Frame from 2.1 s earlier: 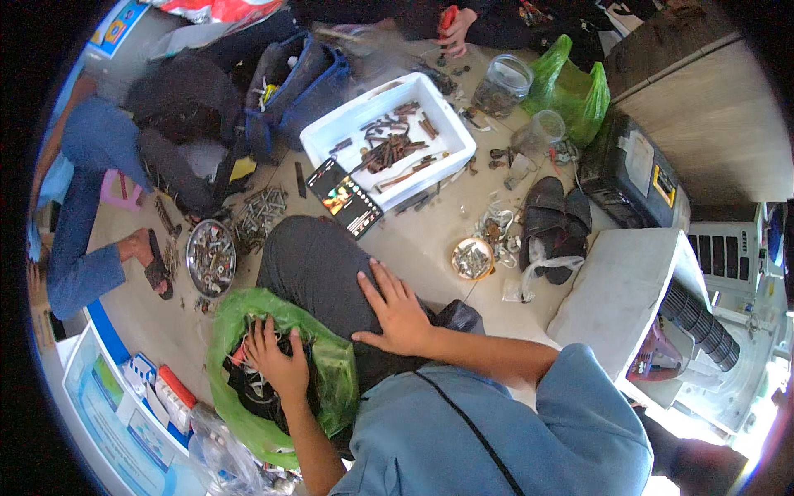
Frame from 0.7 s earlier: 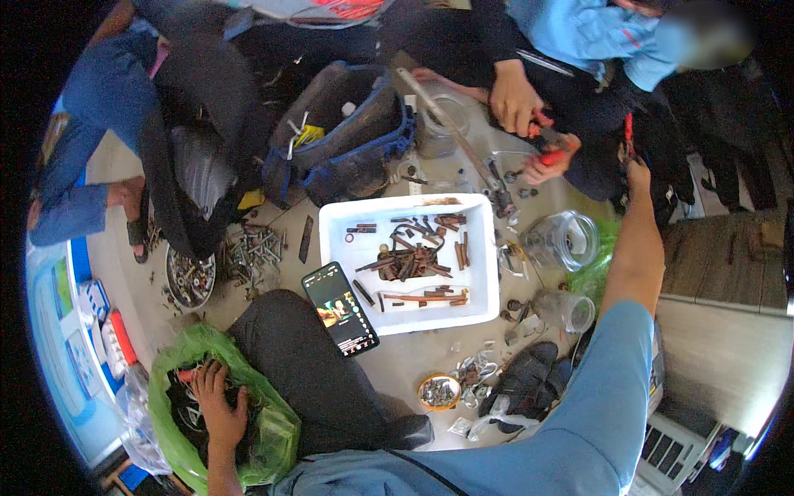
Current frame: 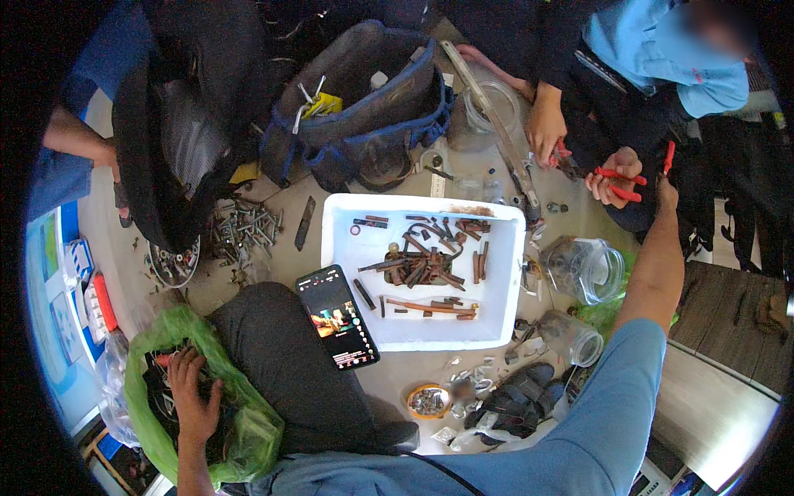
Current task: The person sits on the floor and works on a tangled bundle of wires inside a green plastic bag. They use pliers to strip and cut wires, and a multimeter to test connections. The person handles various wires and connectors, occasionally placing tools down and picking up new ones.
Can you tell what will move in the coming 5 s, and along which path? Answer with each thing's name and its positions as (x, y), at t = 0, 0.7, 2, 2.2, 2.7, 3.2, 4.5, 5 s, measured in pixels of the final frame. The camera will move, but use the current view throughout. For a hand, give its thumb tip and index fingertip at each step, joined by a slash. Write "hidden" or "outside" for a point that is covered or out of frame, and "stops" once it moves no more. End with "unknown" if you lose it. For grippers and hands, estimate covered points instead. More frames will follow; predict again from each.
red-handled needle-nose pliers: (669, 159) (683, 184) outside (195, 491) (197, 464) (252, 445) (191, 466) (162, 485)
thick black sleeved cable: hidden hidden (179, 431) (179, 431) (179, 431) (191, 416) (167, 460) (149, 462)
left hand: (214, 386)/(199, 360) (218, 379)/(203, 351) (245, 485)/(212, 469) (231, 476)/(195, 454) (234, 464)/(226, 425) (201, 418)/(190, 400) (167, 459)/(184, 454) (164, 466)/(170, 459)
right hand: (657, 171)/(658, 184) (706, 199)/(702, 204) outside outside outside/(226, 458) (290, 440)/(288, 414) (240, 469)/(248, 461) outside/(213, 473)

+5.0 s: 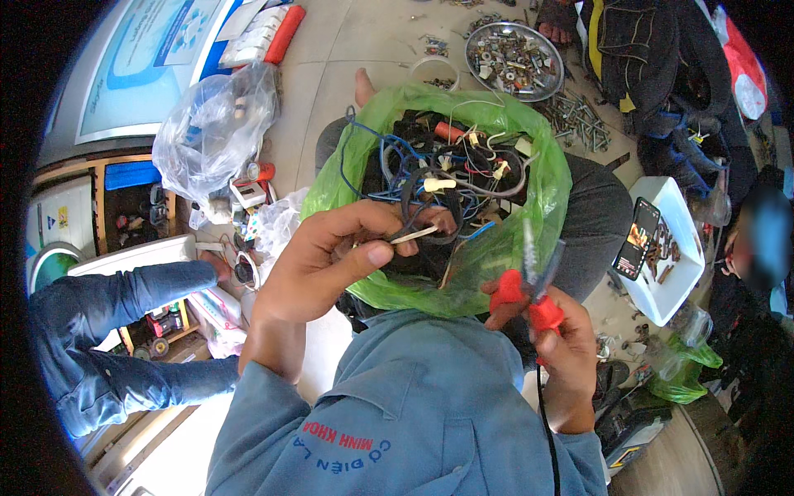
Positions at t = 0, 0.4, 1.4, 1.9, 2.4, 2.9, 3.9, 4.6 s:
red-handled needle-nose pliers: (531, 295) (509, 307) (507, 279) (515, 297) (543, 289) (534, 281) (517, 304) (480, 294)
thick black sleeved cable: (403, 231) (420, 254) (407, 258) (412, 288) (425, 283) (443, 267) (455, 289) (418, 239)
left hand: (393, 257)/(400, 249) (424, 283)/(420, 264) (420, 259)/(419, 234) (440, 259)/(444, 239) (413, 203)/(409, 171) (485, 269)/(485, 247) (447, 297)/(475, 285) (417, 249)/(416, 237)
right hand: (539, 343)/(513, 305) (555, 326)/(483, 319) (511, 298)/(514, 299) (511, 324)/(527, 310) (516, 330)/(552, 314) (515, 317)/(544, 304) (521, 344)/(530, 325) (491, 342)/(503, 321)

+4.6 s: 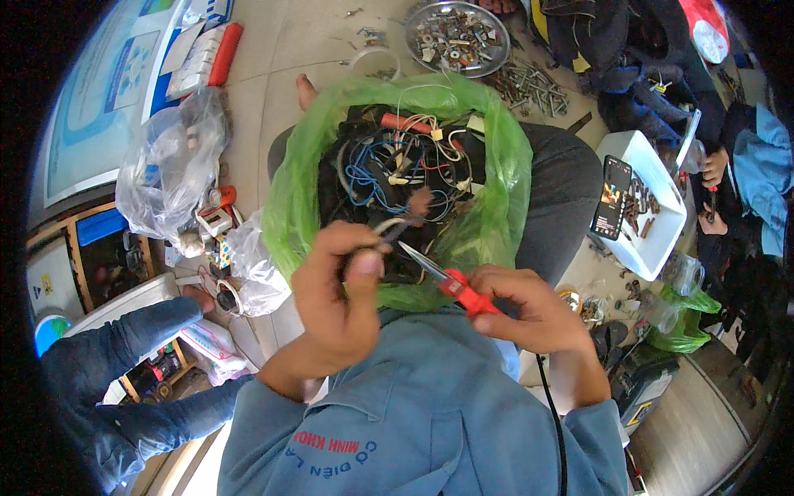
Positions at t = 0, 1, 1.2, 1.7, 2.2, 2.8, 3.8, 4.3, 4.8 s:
red-handled needle-nose pliers: (453, 284) (514, 275) (477, 287) (442, 291) (451, 289) (449, 270) (413, 247) (410, 294) (572, 218)
thick black sleeved cable: (366, 246) (358, 250) (365, 262) (381, 269) (391, 284) (398, 271) (332, 261) (312, 258) (386, 261)
left hand: (372, 253)/(370, 241) (367, 249)/(382, 234) (376, 261)/(388, 243) (383, 264)/(386, 255) (405, 284)/(408, 268) (402, 283)/(404, 266) (327, 268)/(336, 259) (301, 265)/(312, 252) (378, 276)/(392, 257)
right hand: (472, 332)/(481, 308) (492, 299)/(486, 259) (461, 325)/(448, 272) (442, 329)/(432, 278) (447, 326)/(437, 278) (426, 307)/(426, 289) (401, 270)/(397, 271) (417, 328)/(399, 314) (576, 217)/(576, 200)

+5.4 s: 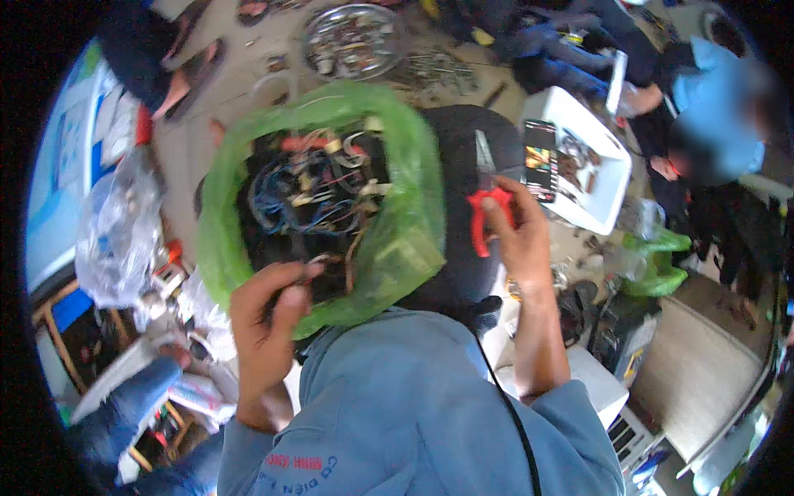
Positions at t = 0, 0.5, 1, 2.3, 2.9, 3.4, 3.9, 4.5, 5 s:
thick black sleeved cable: (301, 267) (344, 298) (364, 325) (344, 147) (274, 146) (297, 154) (304, 194) (278, 171) (300, 199)
left hand: (299, 289)/(309, 271) (341, 302)/(348, 286) (348, 344)/(337, 315) (247, 241)/(277, 271) (201, 258)/(242, 274) (218, 272)/(229, 255) (184, 325)/(204, 314) (162, 297)/(176, 278) (150, 348)/(166, 344)
right hand: (485, 205)/(494, 186) (395, 290)/(374, 271) (443, 302)/(437, 287) (600, 70)/(587, 71) (484, 86)/(481, 92) (496, 112)/(495, 112) (465, 137)/(465, 139) (429, 162)/(432, 159) (435, 153)/(439, 148)

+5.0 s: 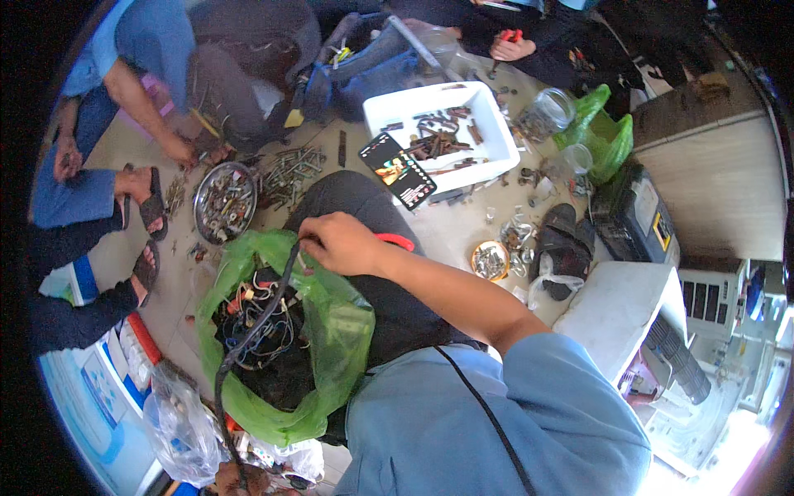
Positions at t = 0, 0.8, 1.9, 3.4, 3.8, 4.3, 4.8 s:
thick black sleeved cable: (242, 347) (186, 315) (234, 389) (206, 383) (200, 353) (217, 425) (264, 359)
thin black wire: hidden hidden (305, 391) (284, 398) (299, 407) (276, 411) (317, 364)
left hand: (221, 481)/(234, 476) (185, 447)/(196, 428) (260, 405)/(260, 378) (220, 397)/(227, 395) (208, 394)/(216, 394) (175, 424)/(160, 392) (187, 376)/(191, 371)
right hand: (306, 247)/(309, 239) (300, 251)/(306, 245) (291, 408)/(276, 391) (314, 393)/(306, 385) (359, 410)/(345, 405) (332, 384)/(320, 386) (314, 383)/(318, 380)

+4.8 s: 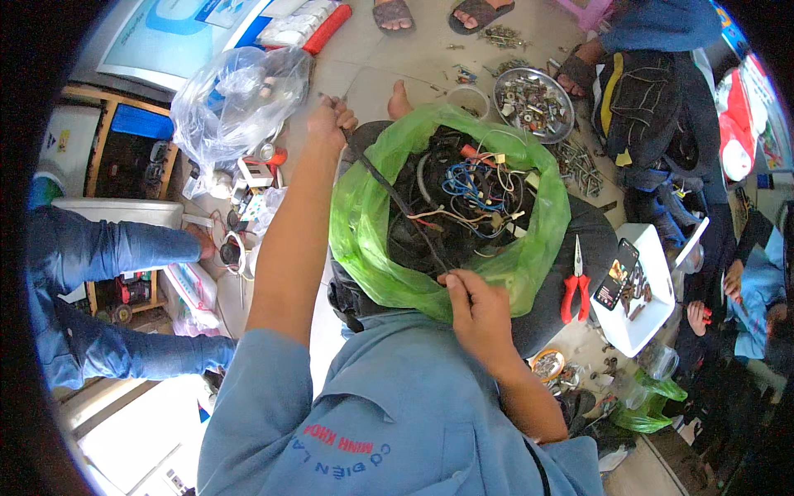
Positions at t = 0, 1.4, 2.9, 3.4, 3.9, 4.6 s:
thick black sleeved cable: (382, 184) (673, 352) hidden hidden hidden hidden
thin black wire: (442, 263) outside (624, 447) (600, 374) (484, 264) (496, 295)
left hand: (321, 95)/(333, 100) (636, 471)/(657, 443) (582, 411)/(557, 413) (443, 300)/(447, 303) (271, 167)/(286, 150) (478, 287)/(488, 256)
right hand: (452, 282)/(449, 281) outside (642, 488)/(642, 481) (706, 427)/(697, 424) (683, 348)/(688, 329) (500, 316)/(512, 294)

